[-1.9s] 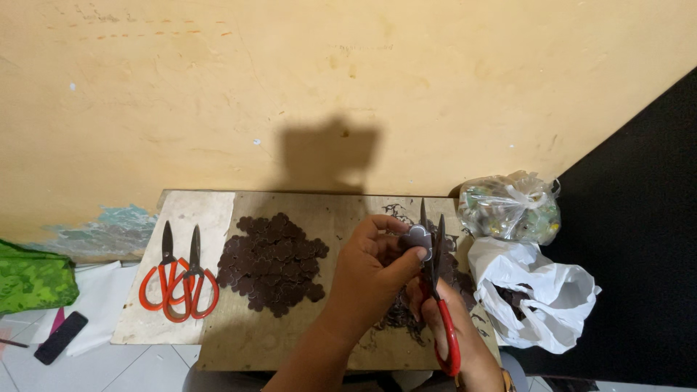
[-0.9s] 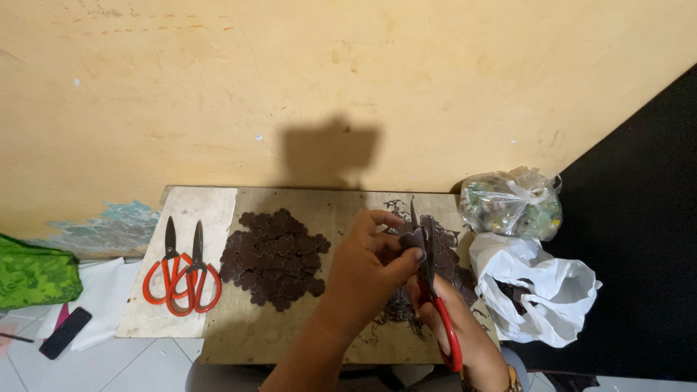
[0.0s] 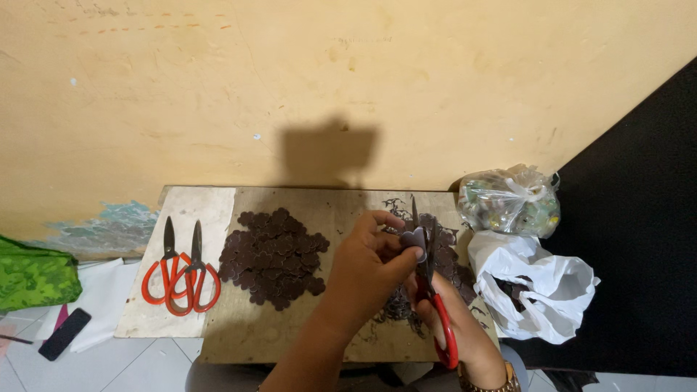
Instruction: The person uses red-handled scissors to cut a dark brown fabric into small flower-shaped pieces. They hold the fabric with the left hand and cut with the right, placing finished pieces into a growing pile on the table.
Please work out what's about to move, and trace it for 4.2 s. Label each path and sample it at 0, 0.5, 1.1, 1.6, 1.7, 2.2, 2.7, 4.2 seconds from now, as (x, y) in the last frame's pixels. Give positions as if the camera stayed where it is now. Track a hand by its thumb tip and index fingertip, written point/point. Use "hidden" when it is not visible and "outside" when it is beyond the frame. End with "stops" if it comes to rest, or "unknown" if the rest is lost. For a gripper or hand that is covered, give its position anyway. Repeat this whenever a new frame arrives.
dark brown fabric flower piece: (414, 242) (423, 248) (427, 253) (427, 257) (428, 258) (428, 256) (429, 254) (418, 244)
left hand: (417, 253)/(399, 230) (422, 256)/(414, 251) (420, 258)/(419, 251) (423, 262)/(418, 262) (427, 264)/(422, 267) (424, 260)/(425, 260) (425, 256)/(426, 260) (416, 245)/(417, 245)
right hand: (419, 302)/(409, 289) (423, 304)/(411, 294) (434, 308)/(410, 294) (436, 306)/(411, 300) (450, 308)/(410, 292) (440, 300)/(414, 300) (438, 300)/(413, 297) (430, 289)/(413, 290)

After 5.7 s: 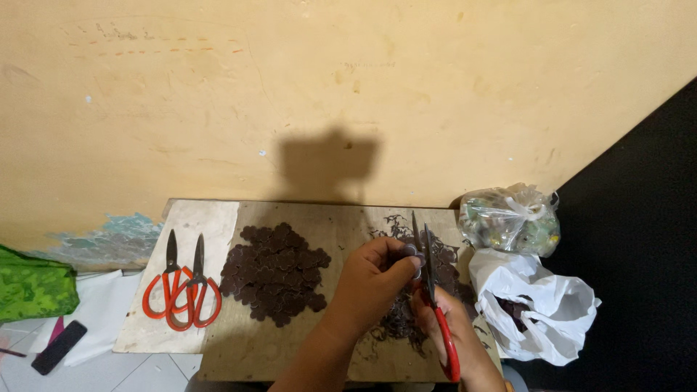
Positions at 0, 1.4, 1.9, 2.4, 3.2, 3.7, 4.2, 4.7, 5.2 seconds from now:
dark brown fabric flower piece: (413, 260) (417, 248) (415, 252) (410, 249) (410, 253) (410, 253) (416, 252) (424, 259) (428, 274)
left hand: (415, 261)/(413, 260) (418, 256)/(415, 260) (419, 262)/(418, 261) (415, 257)/(417, 259) (413, 265)/(412, 271) (413, 263)/(414, 264) (420, 259)/(416, 264) (422, 261)/(417, 258) (430, 283)/(425, 280)
right hand: (426, 304)/(420, 313) (431, 303)/(414, 310) (431, 308)/(411, 303) (431, 303)/(415, 315) (422, 311)/(413, 314) (423, 315)/(411, 312) (425, 312)/(410, 306) (432, 321)/(412, 316) (436, 319)/(411, 303)

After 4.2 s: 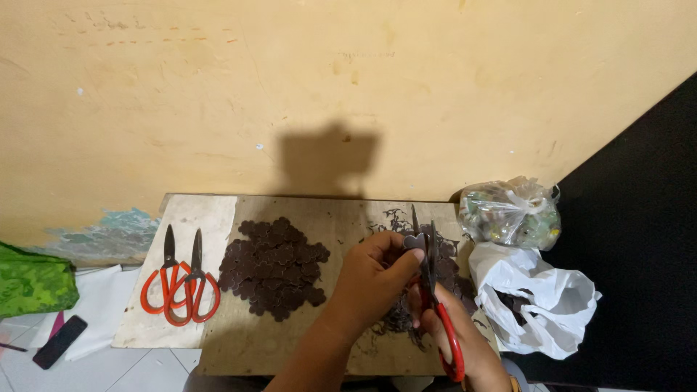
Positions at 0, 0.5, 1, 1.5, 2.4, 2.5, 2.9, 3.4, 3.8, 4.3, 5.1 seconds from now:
dark brown fabric flower piece: (415, 246) (423, 253) (427, 268) (426, 268) (422, 264) (422, 264) (418, 261) (412, 257) (411, 254) stops
left hand: (419, 253)/(415, 259) (421, 256)/(416, 252) (429, 277)/(424, 274) (424, 267)/(421, 267) (420, 263)/(416, 263) (420, 263)/(417, 264) (416, 260)/(418, 257) (410, 254)/(409, 256) (410, 251)/(410, 251) (414, 253)/(413, 255) (410, 258)/(408, 252)
right hand: (424, 306)/(409, 300) (431, 315)/(412, 310) (435, 313)/(410, 297) (428, 320)/(407, 303) (429, 304)/(414, 310) (429, 302)/(414, 309) (425, 300)/(414, 309) (421, 302)/(414, 314) (416, 298)/(418, 314) (420, 306)/(415, 312) (421, 308)/(418, 314)

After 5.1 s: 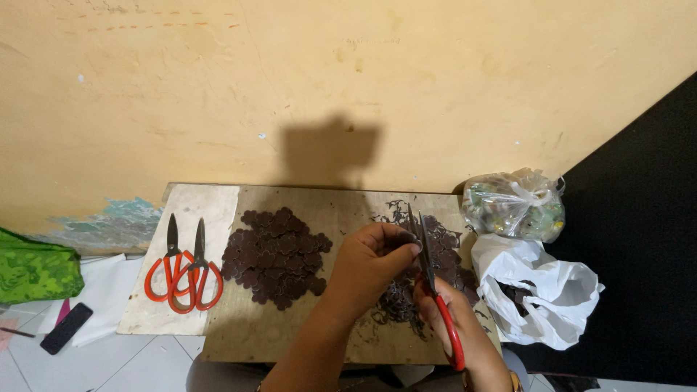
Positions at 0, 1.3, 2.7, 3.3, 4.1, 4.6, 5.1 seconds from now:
large red-handled scissors: (429, 283) (433, 282) (432, 286) (436, 286) (443, 286) (444, 301) (443, 314)
dark brown fabric flower piece: (409, 244) (416, 243) (414, 245) (417, 244) (352, 230) hidden hidden
left hand: (413, 249)/(411, 243) (419, 253)/(408, 234) (416, 252)/(413, 237) (421, 247)/(410, 234) (349, 231)/(348, 228) (456, 373)/(472, 355) unknown
right hand: (423, 299)/(419, 305) (431, 296)/(417, 300) (426, 307)/(421, 313) (437, 300)/(427, 314) (440, 298)/(433, 318) (435, 328)/(435, 317) (433, 323)/(430, 336)

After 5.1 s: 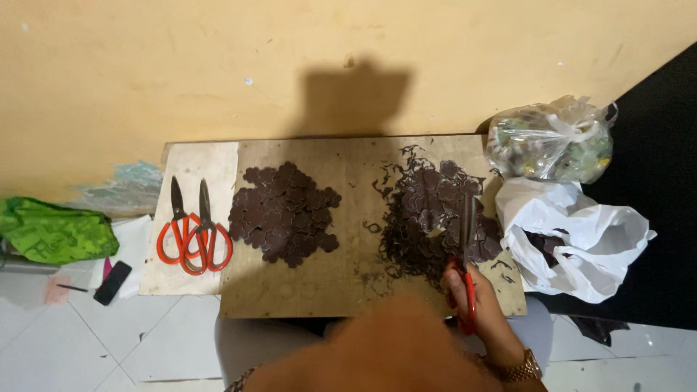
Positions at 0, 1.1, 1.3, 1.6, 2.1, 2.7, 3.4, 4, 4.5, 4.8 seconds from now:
large red-handled scissors: (463, 261) (478, 272) (476, 270) (472, 268) (514, 173) (511, 164) (540, 172) (504, 190) (542, 186) (545, 187)
dark brown fabric piece with flower outline: hidden hidden hidden (427, 213) (450, 182) (461, 160) (448, 180) (437, 171) (455, 180) (457, 178)
right hand: (452, 271)/(449, 283) (463, 279)/(461, 293) (460, 277)/(459, 290) (456, 270)/(453, 284) (465, 189)/(479, 190) (461, 179)/(482, 177) (473, 183)/(494, 184) (457, 192)/(472, 199) (473, 189)/(495, 194) (478, 189)/(498, 195)

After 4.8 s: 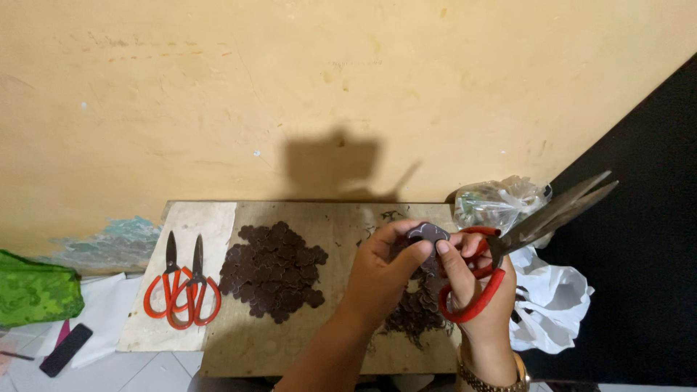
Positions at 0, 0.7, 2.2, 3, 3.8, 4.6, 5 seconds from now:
large red-handled scissors: (500, 246) (429, 262) (427, 270) (428, 271) (427, 274) (430, 273) (439, 278)
dark brown fabric piece with flower outline: (428, 237) (409, 226) (408, 233) (405, 230) (409, 236) (417, 240) (428, 248)
left hand: (419, 245)/(421, 227) (406, 231)/(412, 228) (408, 235)/(409, 233) (408, 237)/(395, 220) (412, 245)/(396, 220) (420, 252)/(408, 235) (428, 258)/(419, 254)
right hand: (446, 248)/(463, 253) (410, 280)/(405, 274) (421, 287)/(402, 281) (422, 286)/(418, 296) (418, 287)/(410, 291) (419, 296)/(409, 287) (434, 299)/(413, 288)

